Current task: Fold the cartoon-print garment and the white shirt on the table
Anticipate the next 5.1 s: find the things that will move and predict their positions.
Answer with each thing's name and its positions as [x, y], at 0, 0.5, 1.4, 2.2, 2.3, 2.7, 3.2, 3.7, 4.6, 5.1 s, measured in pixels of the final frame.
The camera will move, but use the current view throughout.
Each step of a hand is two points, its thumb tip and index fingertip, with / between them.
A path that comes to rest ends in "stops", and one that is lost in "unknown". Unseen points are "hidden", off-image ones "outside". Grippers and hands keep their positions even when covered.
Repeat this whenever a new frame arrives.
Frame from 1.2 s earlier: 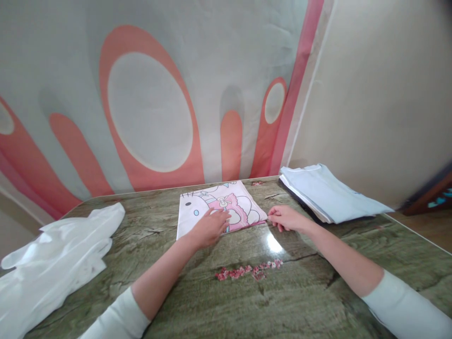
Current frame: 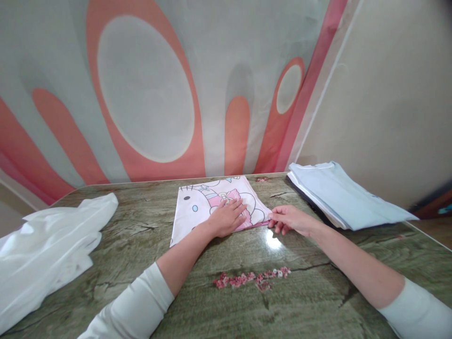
pink and white cartoon-print shirt: [216, 204] [216, 205] [216, 204] [216, 204] [216, 204] [216, 204] [215, 207] [218, 219] [226, 222] [227, 221]
right hand: [267, 217]/[271, 222] [268, 215]/[272, 219] [271, 222]/[272, 215] [257, 234]/[263, 214] [252, 231]/[254, 210] [255, 232]/[254, 211] [245, 245]/[238, 225] [257, 230]/[253, 225] [232, 287]/[219, 255] [269, 265]/[251, 241]

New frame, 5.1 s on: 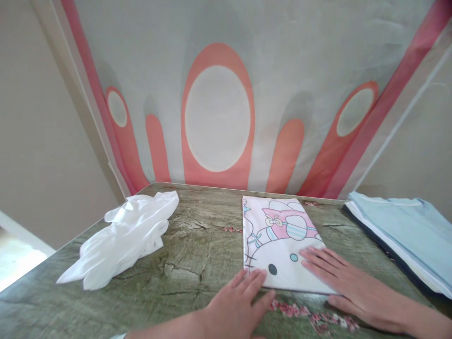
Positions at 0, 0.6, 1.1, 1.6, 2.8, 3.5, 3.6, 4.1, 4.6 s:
pink and white cartoon-print shirt: [284, 236] [290, 238] [290, 232] [293, 227] [293, 226] [289, 230] [287, 230] [283, 238] [281, 238]
left hand: [272, 333]/[276, 293] [272, 253]/[271, 234] [269, 260]/[268, 242] [241, 228]/[247, 227] [242, 234]/[242, 232] [257, 268]/[257, 241] [259, 274]/[258, 250] [261, 242]/[265, 228] [231, 211]/[233, 200]
right hand: [330, 301]/[307, 265] [310, 268]/[309, 242] [314, 244]/[305, 224] [299, 244]/[293, 225] [303, 284]/[290, 254] [255, 264]/[252, 234] [260, 272]/[252, 240] [281, 312]/[261, 264] [270, 307]/[249, 274]

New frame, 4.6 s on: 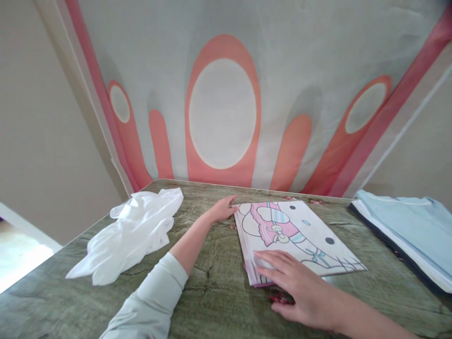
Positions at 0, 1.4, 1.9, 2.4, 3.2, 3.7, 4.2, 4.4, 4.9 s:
pink and white cartoon-print shirt: [290, 236] [279, 234] [281, 223] [318, 236] [273, 274] stops
left hand: [236, 209]/[238, 197] [223, 230]/[242, 221] [235, 218]/[240, 217] [249, 167]/[249, 173] [246, 216]/[245, 205] [241, 215]/[239, 206] [241, 215]/[243, 208] [242, 212]/[245, 205] [251, 223]/[250, 207]
right hand: [279, 305]/[258, 272] [299, 276]/[283, 270] [314, 246]/[304, 237] [406, 228]/[369, 206] [307, 224]/[306, 219] [304, 226]/[302, 220] stops

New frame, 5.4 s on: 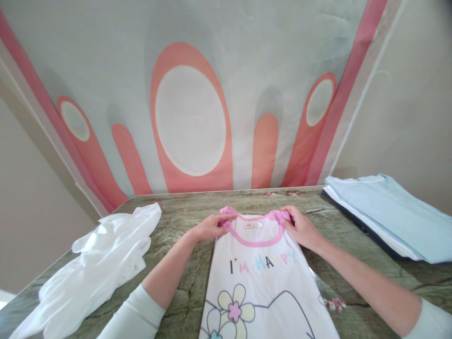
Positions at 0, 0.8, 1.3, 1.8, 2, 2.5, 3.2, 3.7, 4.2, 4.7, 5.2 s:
pink and white cartoon-print shirt: [261, 274] [261, 267] [262, 266] [263, 267] [262, 266] [262, 266] [262, 266] [261, 267] [249, 279] [264, 277] outside
left hand: [229, 232]/[238, 217] [226, 223]/[233, 211] [228, 216]/[232, 208] [260, 271]/[261, 245] unknown
right hand: [283, 219]/[282, 212] [283, 214]/[283, 204] [282, 212]/[283, 207] [287, 215]/[285, 207] [280, 225]/[275, 211] [281, 240]/[274, 222] [316, 283]/[308, 255] [314, 314]/[305, 267] [314, 329]/[303, 288] [337, 299]/[325, 288] outside

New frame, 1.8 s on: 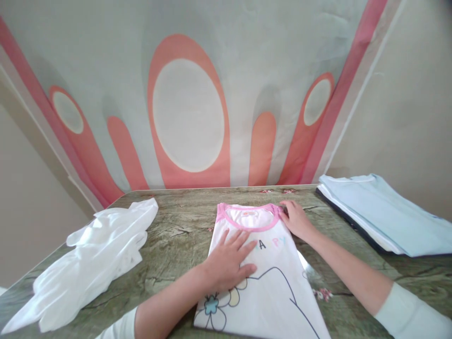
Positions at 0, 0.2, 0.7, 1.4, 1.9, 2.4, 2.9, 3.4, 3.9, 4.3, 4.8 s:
pink and white cartoon-print shirt: [257, 261] [256, 260] [256, 260] [256, 260] [255, 261] [243, 272] [258, 269] outside [440, 204] [411, 214] [411, 214]
right hand: [282, 212]/[280, 204] [274, 221]/[270, 207] [275, 235]/[269, 218] [306, 275]/[300, 249] [303, 303]/[297, 260] [303, 316]/[294, 279] [325, 288]/[314, 278] outside outside [436, 220]/outside [254, 250]/[251, 235]

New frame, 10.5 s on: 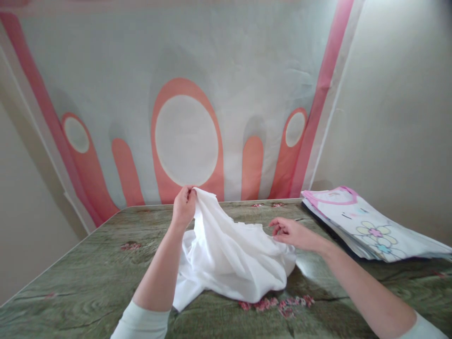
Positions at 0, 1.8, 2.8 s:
white shirt: [233, 254] [252, 207] [249, 273]
left hand: [194, 191]/[198, 189] [164, 75]/[158, 75] [232, 231]/[231, 220]

